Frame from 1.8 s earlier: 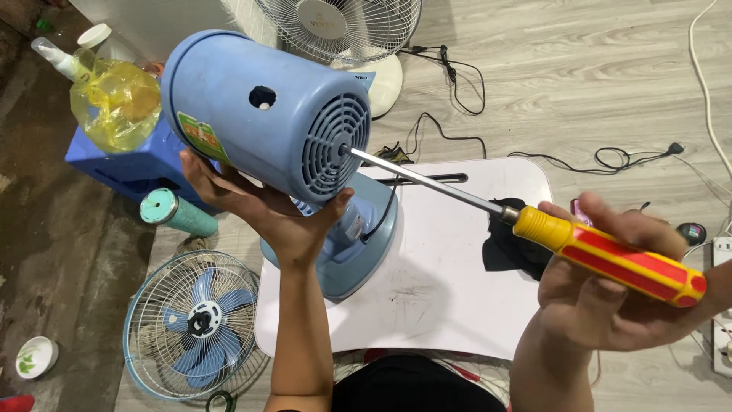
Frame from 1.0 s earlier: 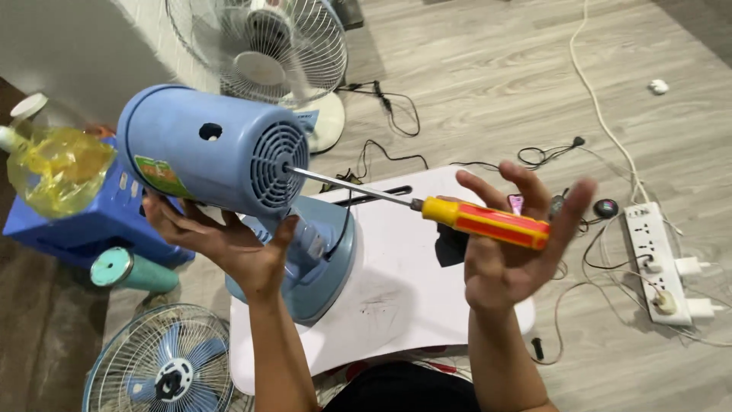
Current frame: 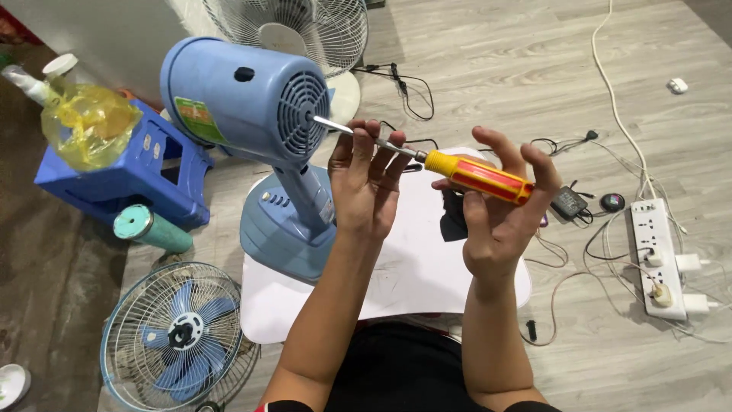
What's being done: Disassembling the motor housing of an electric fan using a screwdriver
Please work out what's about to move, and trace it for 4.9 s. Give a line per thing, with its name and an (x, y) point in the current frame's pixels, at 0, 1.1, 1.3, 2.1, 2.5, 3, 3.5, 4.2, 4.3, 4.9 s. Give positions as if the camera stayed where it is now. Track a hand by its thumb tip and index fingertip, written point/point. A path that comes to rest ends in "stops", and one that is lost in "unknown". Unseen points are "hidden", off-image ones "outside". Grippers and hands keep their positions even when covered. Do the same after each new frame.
red and yellow screwdriver: (444, 164) (411, 158) (404, 158) (408, 161) (403, 161) (410, 159) (424, 161) (448, 157) stops
left hand: (359, 139)/(360, 124) (309, 139)/(295, 106) (294, 146)/(291, 121) (285, 144)/(284, 119) (285, 148)/(282, 117) (295, 141)/(291, 112) (319, 140)/(308, 106) (319, 179)/(200, 161) (320, 179)/(203, 157) (314, 168)/(221, 149)
right hand: (472, 188)/(530, 147) (449, 186)/(508, 146) (449, 186)/(548, 137) (465, 198)/(544, 152) (461, 196)/(549, 148) (463, 187)/(554, 151) (470, 192)/(548, 147) (489, 179)/(571, 138) (492, 179)/(579, 135) (486, 183)/(580, 141)

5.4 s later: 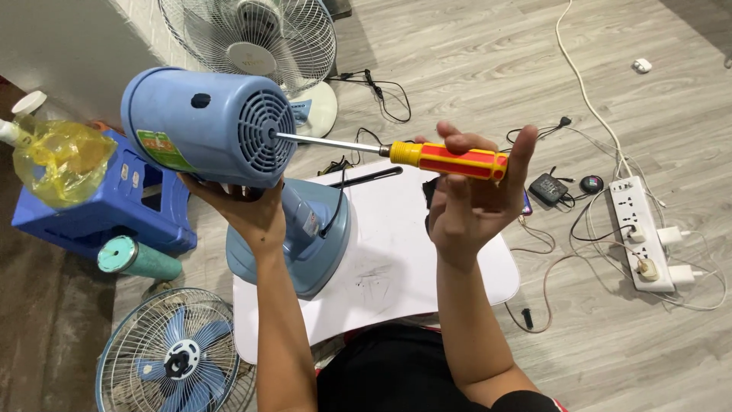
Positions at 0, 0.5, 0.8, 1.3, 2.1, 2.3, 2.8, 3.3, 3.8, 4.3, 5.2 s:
right hand: (454, 172)/(533, 127) (451, 168)/(531, 126) (455, 171)/(528, 125) (454, 177)/(536, 129) (457, 171)/(535, 125) (460, 166)/(538, 123) (462, 166)/(532, 122) (462, 161)/(536, 120) (472, 174)/(537, 124) (463, 166)/(537, 127) (461, 162)/(534, 118)

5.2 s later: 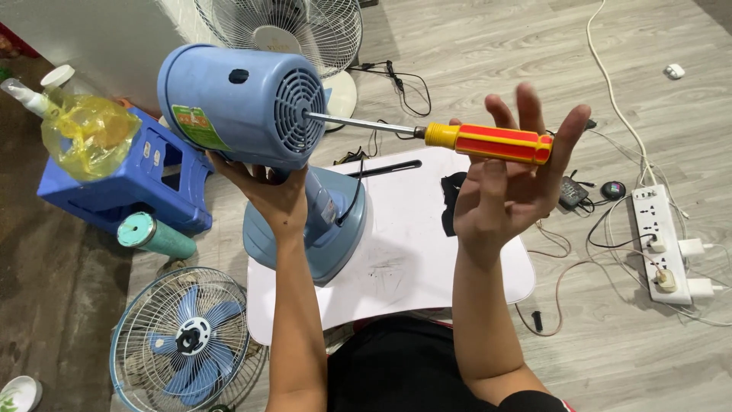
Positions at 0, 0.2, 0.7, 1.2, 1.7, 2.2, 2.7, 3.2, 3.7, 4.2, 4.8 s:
red and yellow screwdriver: (445, 136) (444, 137) (443, 139) (444, 135) (446, 132) (440, 135) (433, 140) (450, 132) (464, 141) (436, 127) (432, 125)
left hand: (309, 164)/(213, 149) (309, 163)/(213, 147) (309, 163)/(214, 147) (308, 162)/(214, 146) (310, 163)/(214, 145) (222, 157)/(242, 127) (228, 148)/(249, 128) (228, 152)/(252, 144) (227, 155)/(252, 159) (264, 155)/(283, 156) (289, 192)/(300, 188)
right hand: (493, 154)/(580, 111) (495, 159)/(573, 119) (493, 162)/(574, 119) (489, 154)/(568, 116) (490, 154)/(572, 104) (469, 147)/(468, 140) (469, 150)/(460, 139) (491, 148)/(477, 134) (507, 154)/(494, 143) (477, 129)/(495, 140) (462, 132)/(474, 99)

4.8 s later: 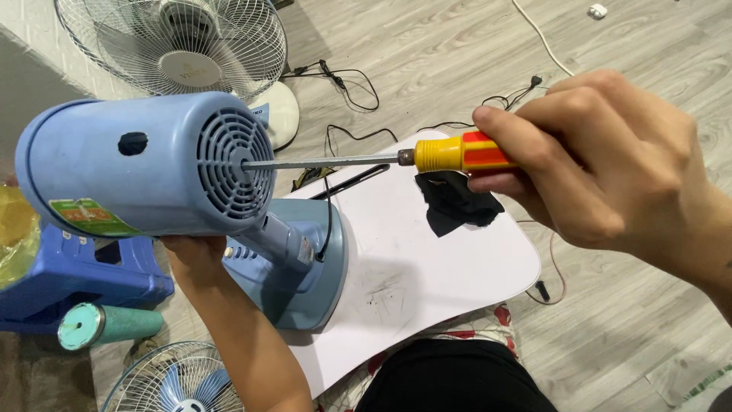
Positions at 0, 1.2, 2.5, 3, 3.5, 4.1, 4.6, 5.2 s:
red and yellow screwdriver: (440, 154) (437, 160) (442, 164) (438, 175) (439, 170) (441, 136) (445, 144) (445, 134)
left hand: (271, 242)/(282, 231) (256, 255)/(255, 239) (360, 260)/(363, 192) (306, 182)/(305, 159) (310, 178)/(306, 145) (255, 227)/(38, 206) (259, 201)/(67, 197) (257, 209)/(93, 203)
right hand: (478, 157)/(486, 116) (497, 151)/(505, 169) (486, 187)/(501, 126) (480, 212)/(499, 156) (481, 201)/(493, 149) (525, 146)/(609, 104) (523, 160)/(583, 117) (519, 151)/(554, 94)

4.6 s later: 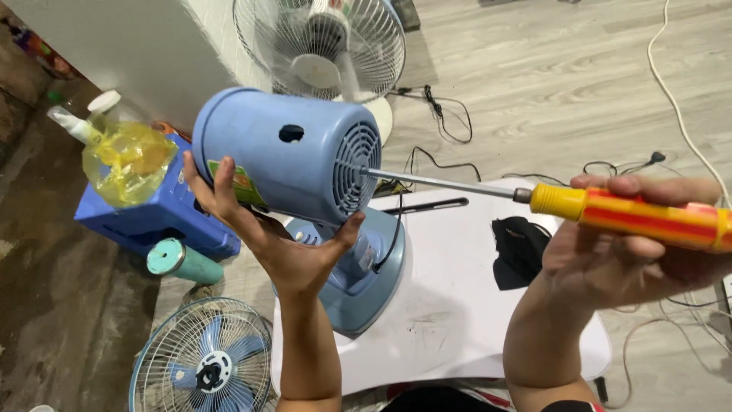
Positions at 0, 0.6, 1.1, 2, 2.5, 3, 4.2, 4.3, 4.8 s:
red and yellow screwdriver: (560, 201) (562, 191) (561, 197) (559, 202) (563, 192) (566, 196) (574, 206) (577, 207) (565, 203)
left hand: (362, 206)/(228, 165) (358, 213)/(243, 174) stops
right hand: (648, 242)/outside (646, 231)/(716, 183) (645, 243)/(724, 208) (649, 257)/(706, 199) (643, 233)/outside (636, 230)/outside (635, 250)/(728, 213) (632, 244)/(723, 210) (625, 233)/(723, 214)

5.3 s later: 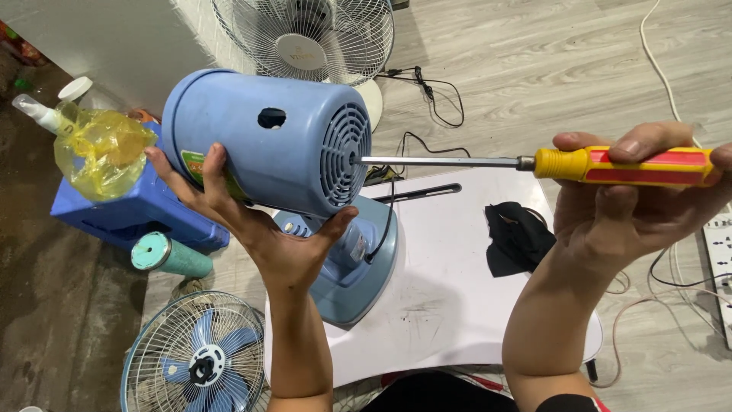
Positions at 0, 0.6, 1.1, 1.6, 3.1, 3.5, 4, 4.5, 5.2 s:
red and yellow screwdriver: (562, 164) (560, 182) (555, 195) (549, 181) (555, 180) (549, 192) (554, 183) (554, 185) (554, 179)
left hand: (357, 202)/(221, 160) (356, 201)/(219, 161) (352, 198)/(220, 155) (350, 196)/(218, 154) (351, 194)/(219, 151) (345, 192)/(218, 154) stops
right hand: (617, 187)/(710, 161) (614, 213)/(698, 207) (624, 248)/(720, 216) (636, 237)/(699, 166) (648, 233)/outside (635, 248)/outside (644, 249)/outside (666, 240)/outside (642, 254)/outside

